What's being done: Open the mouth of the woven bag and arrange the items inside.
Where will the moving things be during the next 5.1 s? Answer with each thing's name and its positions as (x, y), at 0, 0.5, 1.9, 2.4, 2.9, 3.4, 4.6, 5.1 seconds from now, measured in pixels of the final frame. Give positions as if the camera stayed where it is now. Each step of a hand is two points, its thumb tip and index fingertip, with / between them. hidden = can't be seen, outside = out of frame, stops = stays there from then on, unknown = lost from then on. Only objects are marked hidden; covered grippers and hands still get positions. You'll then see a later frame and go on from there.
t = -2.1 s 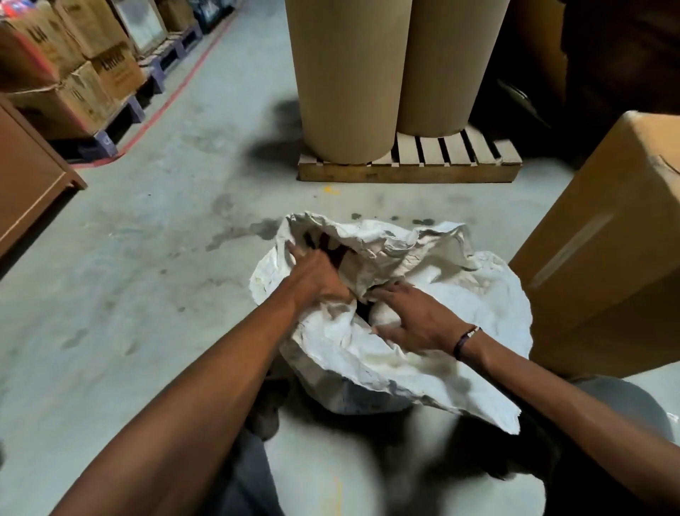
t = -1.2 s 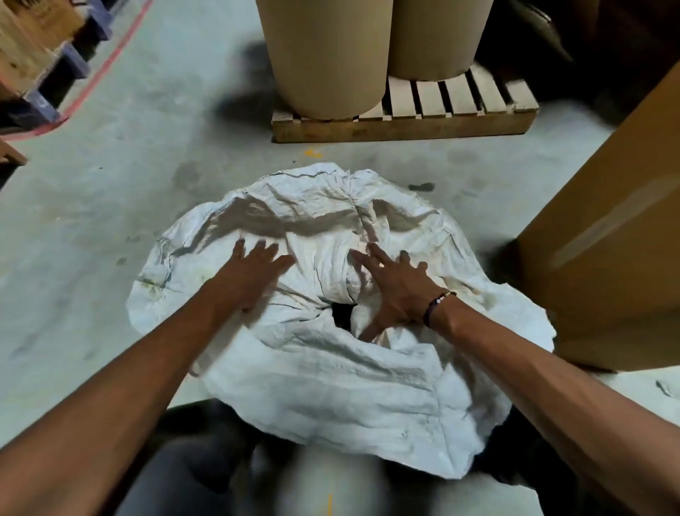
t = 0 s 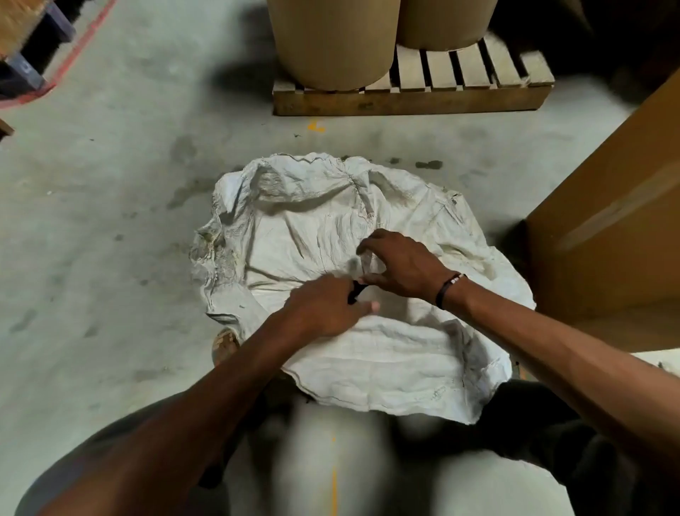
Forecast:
white woven sack: (359, 289) (359, 306) (373, 303) (362, 308) (387, 299) (380, 315) (386, 300) (382, 304)
left hand: (378, 304)/(358, 290) (267, 389)/(320, 318) (292, 330)/(295, 316) (348, 240)/(334, 211) (370, 227)/(356, 207) (309, 258)/(325, 245) (314, 241)/(284, 206) (303, 237)/(280, 212)
right hand: (360, 281)/(359, 253) (401, 298)/(394, 293) (406, 231)/(409, 219) (388, 289)/(391, 269) (390, 303)/(387, 293) (473, 271)/(489, 241) (445, 245)/(475, 211) (447, 241)/(456, 198)

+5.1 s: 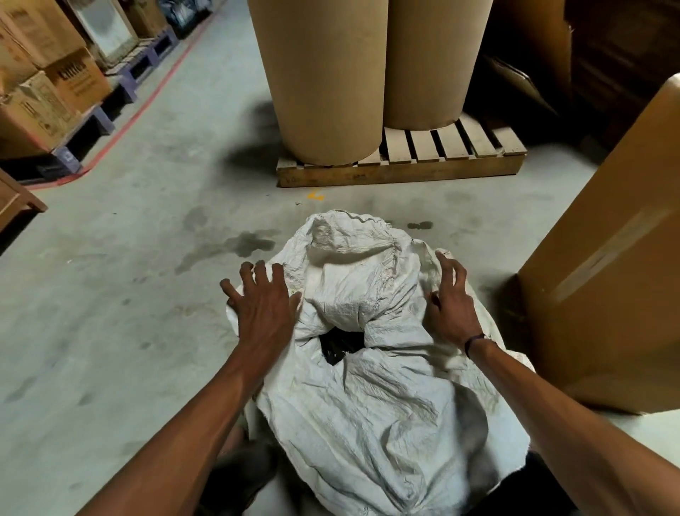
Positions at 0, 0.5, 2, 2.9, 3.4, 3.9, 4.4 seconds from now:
white woven sack: (372, 362) (376, 367) (373, 371) (378, 355) (374, 373) (375, 387) (374, 377)
left hand: (294, 297)/(272, 275) (288, 301)/(300, 273) (246, 309)/(268, 263) (258, 273)/(259, 269) (266, 285)/(246, 274) (309, 375)/(241, 365) (285, 352)/(241, 335)
right hand: (432, 298)/(437, 257) (423, 286)/(415, 241) (442, 284)/(455, 259) (457, 275)/(461, 255) (441, 283)/(452, 260) (420, 335)/(458, 291) (438, 310)/(449, 263)

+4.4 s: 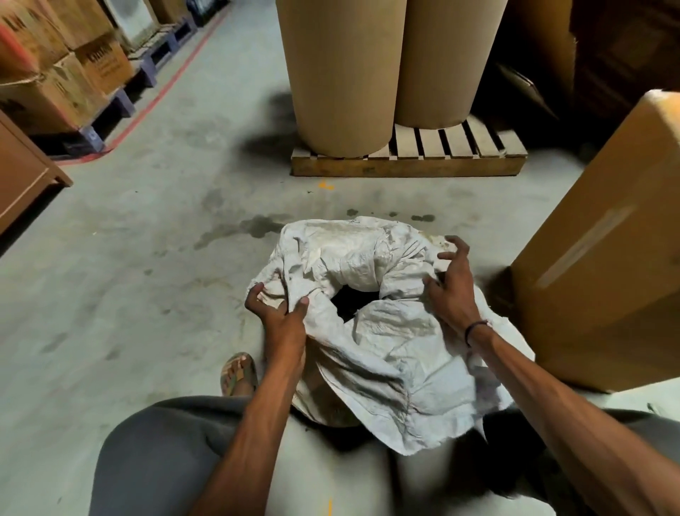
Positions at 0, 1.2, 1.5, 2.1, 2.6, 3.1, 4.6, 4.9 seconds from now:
white woven sack: (377, 328) (363, 325) (364, 325) (368, 323) (367, 326) (365, 330) (365, 324) (365, 322)
left hand: (305, 303)/(270, 286) (309, 304)/(287, 250) (322, 308)/(292, 260) (332, 250)/(314, 242) (334, 268)/(308, 243) (340, 343)/(317, 301) (315, 315)/(265, 317) (313, 311)/(262, 335)
right hand: (433, 278)/(445, 238) (397, 297)/(415, 262) (372, 292)/(373, 255) (402, 242)/(416, 230) (398, 256)/(419, 231) (392, 319)/(404, 290) (441, 308)/(461, 298) (432, 304)/(451, 293)

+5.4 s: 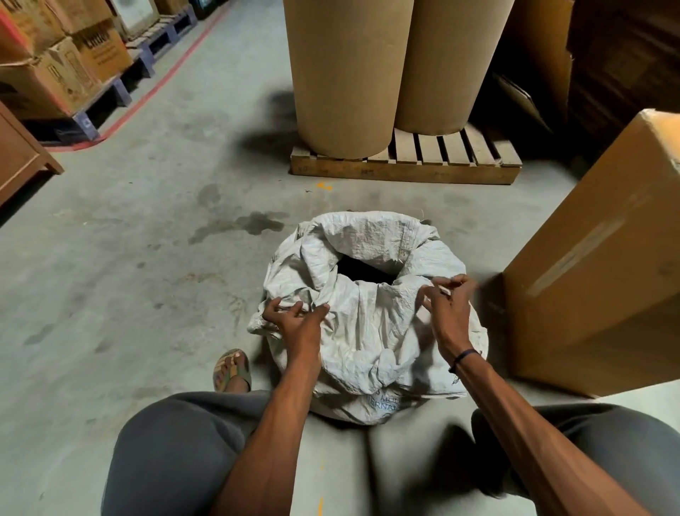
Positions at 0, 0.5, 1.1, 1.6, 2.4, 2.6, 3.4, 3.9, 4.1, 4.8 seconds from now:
white woven sack: (368, 317) (369, 315) (364, 319) (369, 319) (372, 317) (373, 319) (371, 319) (375, 319) (376, 321) (378, 303)
left hand: (327, 310)/(287, 302) (303, 303)/(276, 295) (280, 316)/(264, 315) (312, 286)/(252, 275) (274, 280)/(262, 267) (270, 273)/(260, 259) (351, 343)/(358, 289) (333, 326)/(341, 298) (333, 313)/(342, 291) (329, 269)/(343, 220)
right hand: (424, 290)/(447, 284) (433, 303)/(443, 281) (443, 302)/(481, 284) (421, 279)/(453, 250) (450, 283)/(471, 260) (476, 293)/(500, 275) (391, 256)/(398, 222) (440, 221)/(462, 199) (412, 252)/(421, 232) (429, 298)/(407, 236)

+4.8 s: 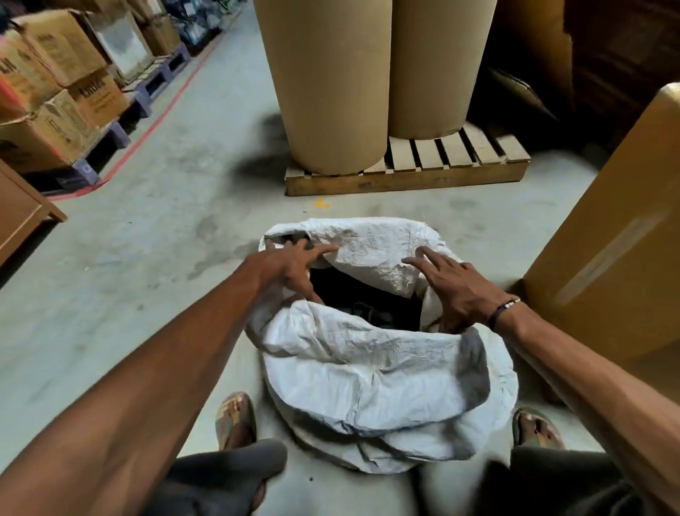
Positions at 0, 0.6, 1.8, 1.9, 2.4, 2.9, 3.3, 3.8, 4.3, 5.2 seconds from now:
white woven sack: (377, 340) (380, 353) (377, 347) (375, 346) (376, 343) (379, 343) (376, 346) (376, 351) (371, 367) (374, 369)
left hand: (319, 306)/(332, 247) (307, 390)/(311, 315) (343, 373)/(326, 288) (318, 375)/(318, 301) (337, 328)/(330, 276) (342, 301)/(317, 230) (307, 357)/(304, 286) (326, 314)/(315, 286) (366, 414)/(366, 329) (329, 380)/(311, 351)
right hand: (436, 332)/(404, 260) (432, 347)/(410, 255) (410, 342)/(406, 255) (417, 348)/(408, 250) (413, 340)/(407, 257) (451, 354)/(413, 270) (441, 355)/(417, 259) (412, 337)/(414, 267) (428, 333)/(432, 299) (446, 361)/(443, 337)

